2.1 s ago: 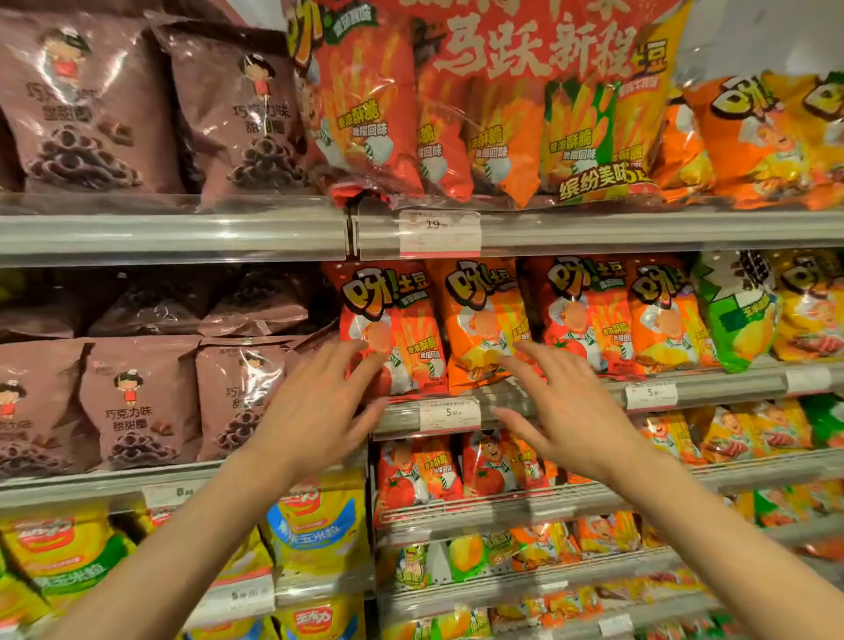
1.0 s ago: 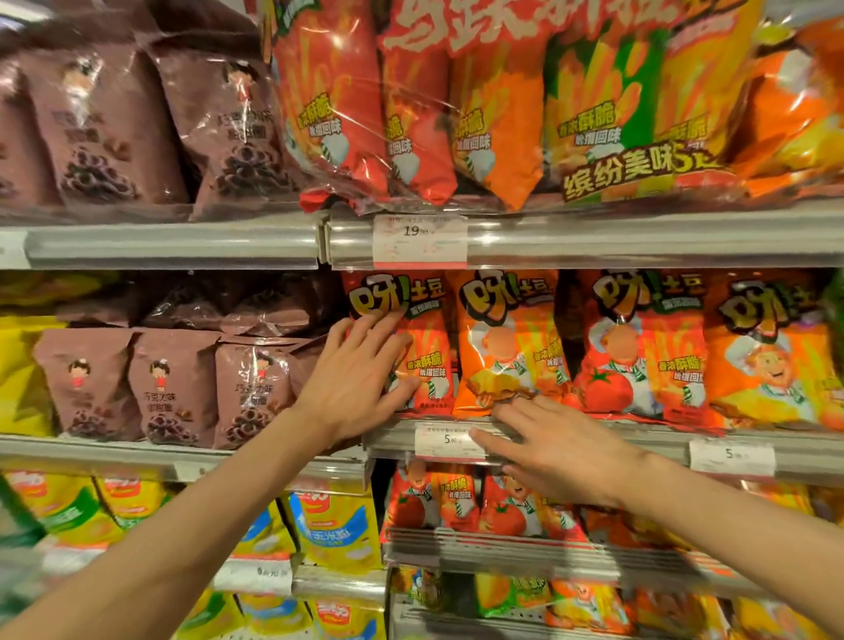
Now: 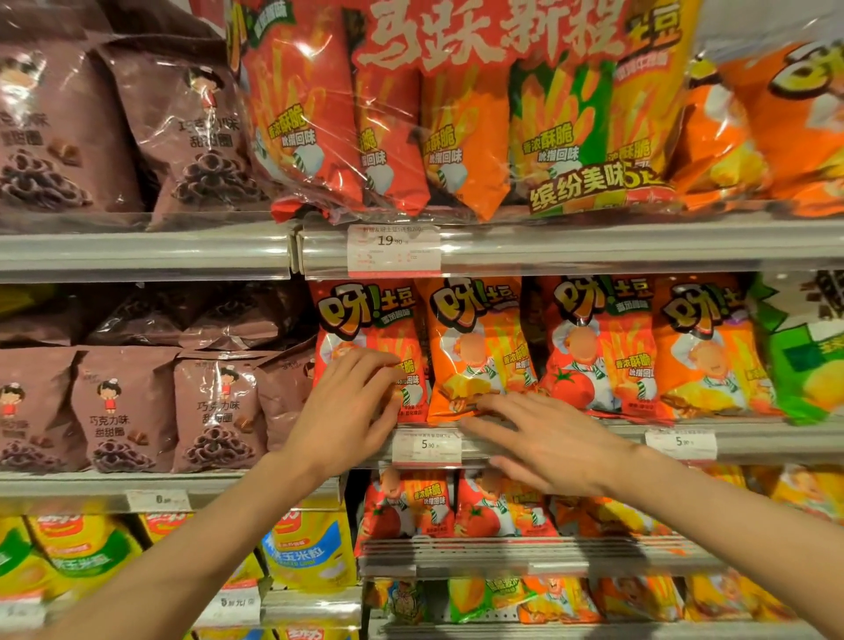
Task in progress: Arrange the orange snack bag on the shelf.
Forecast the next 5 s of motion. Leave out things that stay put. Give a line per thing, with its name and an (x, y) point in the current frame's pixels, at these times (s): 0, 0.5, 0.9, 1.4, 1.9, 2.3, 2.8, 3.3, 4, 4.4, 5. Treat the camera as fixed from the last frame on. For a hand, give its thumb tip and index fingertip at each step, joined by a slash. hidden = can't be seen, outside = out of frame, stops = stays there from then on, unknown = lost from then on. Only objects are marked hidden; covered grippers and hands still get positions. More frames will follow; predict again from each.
left hand: (398, 398)/(399, 377) (438, 452)/(429, 491) (436, 441)/(443, 496) (435, 439)/(441, 495) (436, 440)/(443, 502) (441, 460)/(456, 498) (622, 483)/(625, 510) (703, 456)/(714, 490) (700, 436)/(721, 479) (701, 436)/(714, 489) (703, 436)/(722, 490)
right hand: (492, 458)/(465, 415) (498, 340)/(521, 302) (485, 365)/(498, 325) (476, 373)/(495, 334) (481, 383)/(500, 328) (528, 476)/(532, 425) (738, 490)/(734, 448) (797, 450)/(793, 419) (763, 400)/(759, 365) (691, 367)/(672, 314) (663, 369)/(642, 314)

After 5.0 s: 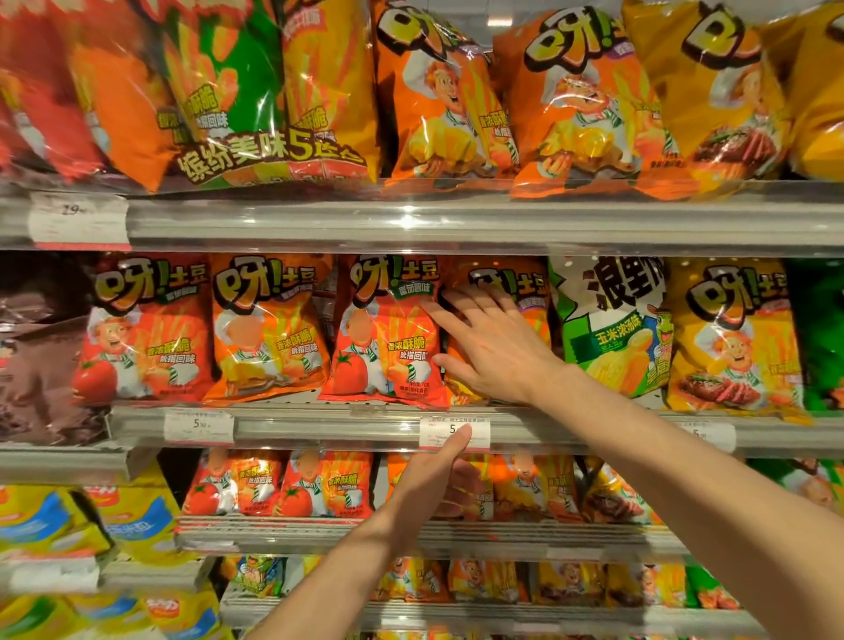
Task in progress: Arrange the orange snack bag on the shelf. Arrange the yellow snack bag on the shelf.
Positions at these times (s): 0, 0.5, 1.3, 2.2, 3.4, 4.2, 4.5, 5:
yellow potato snack bag: (732, 338) (732, 338) (732, 338) (732, 338) (732, 338) (745, 335) (754, 334) (781, 323)
left hand: (467, 424)/(483, 478) (469, 424)/(498, 483) (468, 424)/(496, 483) (452, 488)/(456, 478) (692, 462)/(696, 476) (696, 433)/(701, 460) stops
right hand: (434, 355)/(428, 299) (475, 360)/(479, 307) (500, 378)/(519, 319) (551, 527)/(574, 473) outside/(838, 440) (763, 378)/(786, 312) (761, 354)/(769, 311) (647, 363)/(624, 298)

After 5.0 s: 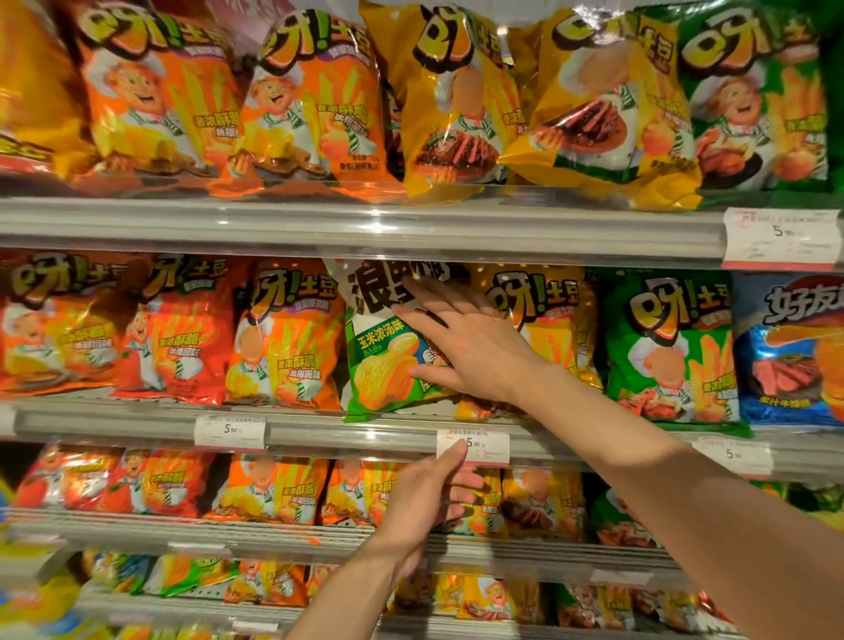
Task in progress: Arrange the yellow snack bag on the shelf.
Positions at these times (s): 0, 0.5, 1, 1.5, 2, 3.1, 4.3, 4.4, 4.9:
yellow potato snack bag: (538, 330) (538, 330) (525, 344) (515, 342) stops
left hand: (465, 441)/(480, 472) (463, 441)/(478, 472) (476, 443)/(491, 478) (476, 440)/(493, 485) (474, 457)/(484, 490) (683, 555)/(651, 511) (749, 456)/(763, 487) (748, 456)/(756, 485) (746, 457)/(754, 487)
right hand: (408, 367)/(397, 301) (409, 367)/(406, 302) (542, 362)/(565, 317) (534, 373)/(559, 321) (528, 424)/(558, 372) (818, 578)/(754, 518) (794, 483)/(782, 445) (796, 481)/(783, 446) (804, 421)/(779, 377)

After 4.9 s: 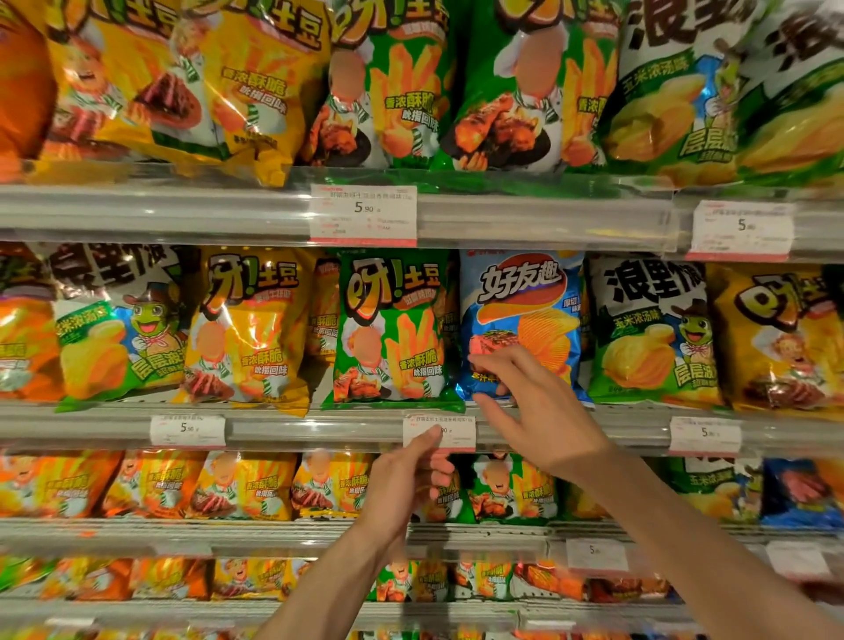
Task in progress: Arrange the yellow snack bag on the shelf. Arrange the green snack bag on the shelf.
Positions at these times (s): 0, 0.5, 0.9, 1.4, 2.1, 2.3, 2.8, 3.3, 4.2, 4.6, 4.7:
left hand: (441, 431)/(453, 459) (440, 429)/(454, 460) (439, 430)/(454, 460) (447, 429)/(456, 460) (448, 429)/(454, 469) (448, 429)/(452, 472) (440, 432)/(457, 467) (478, 542)/(456, 493) (697, 478)/(698, 485) (699, 433)/(697, 445) (696, 432)/(693, 443)
right hand: (479, 394)/(472, 353) (419, 364)/(419, 301) (427, 363)/(430, 298) (523, 374)/(557, 308) (515, 371)/(541, 310) (515, 371)/(542, 309) (516, 428)/(552, 379) (566, 570)/(584, 512) outside/(823, 473) (804, 437)/(793, 413) (796, 425)/(782, 398)

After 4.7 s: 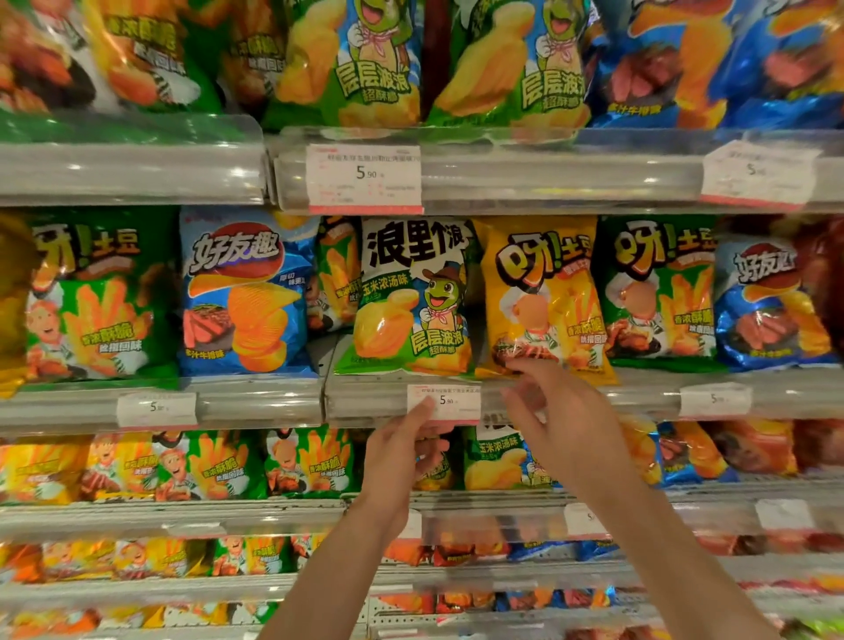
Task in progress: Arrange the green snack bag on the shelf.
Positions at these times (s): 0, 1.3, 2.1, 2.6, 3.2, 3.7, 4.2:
green and white frog chip bag: (411, 297) (387, 297) stops
yellow potato snack bag: (545, 298) (545, 298) (545, 298) (535, 299) (516, 292) stops
left hand: (430, 401)/(443, 411) (433, 398)/(449, 419) (429, 402)/(445, 413) (441, 404)/(452, 410) (443, 404)/(458, 424) stops
right hand: (506, 391)/(509, 363) (398, 320)/(420, 226) (452, 305)/(467, 242) (543, 328)/(567, 256) (509, 327)/(542, 263) (513, 326)/(550, 271) (513, 322)/(547, 269)

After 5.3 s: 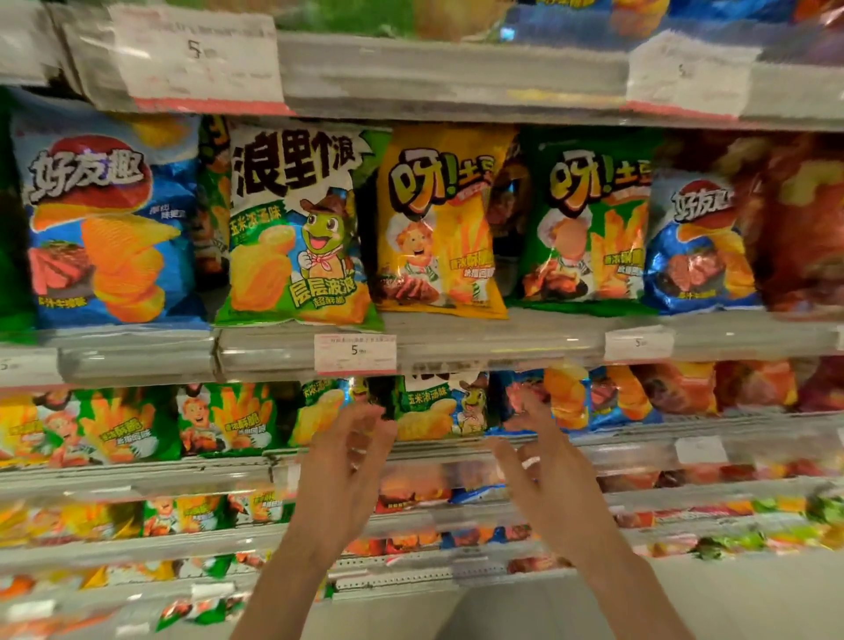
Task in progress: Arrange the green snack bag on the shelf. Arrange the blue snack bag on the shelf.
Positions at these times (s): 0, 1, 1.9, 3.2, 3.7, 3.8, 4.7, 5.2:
blue chip bag: (699, 243) (699, 243) (699, 243) (696, 238) (672, 243) (672, 244) (682, 233) (679, 227)
left hand: (390, 420)/(392, 411) (627, 341)/(644, 373) (623, 333)/(640, 361) (621, 337)/(641, 370) (642, 343)/(660, 364) (642, 343)/(668, 373) (642, 344)/(664, 378) (637, 345)/(649, 377)
right hand: (497, 446)/(515, 383) (727, 352)/(722, 310) (700, 289)/(702, 277) (672, 242)/(682, 188) (722, 270)/(721, 224) (718, 273)/(722, 225) (711, 269)/(763, 197) (697, 275)/(751, 203)

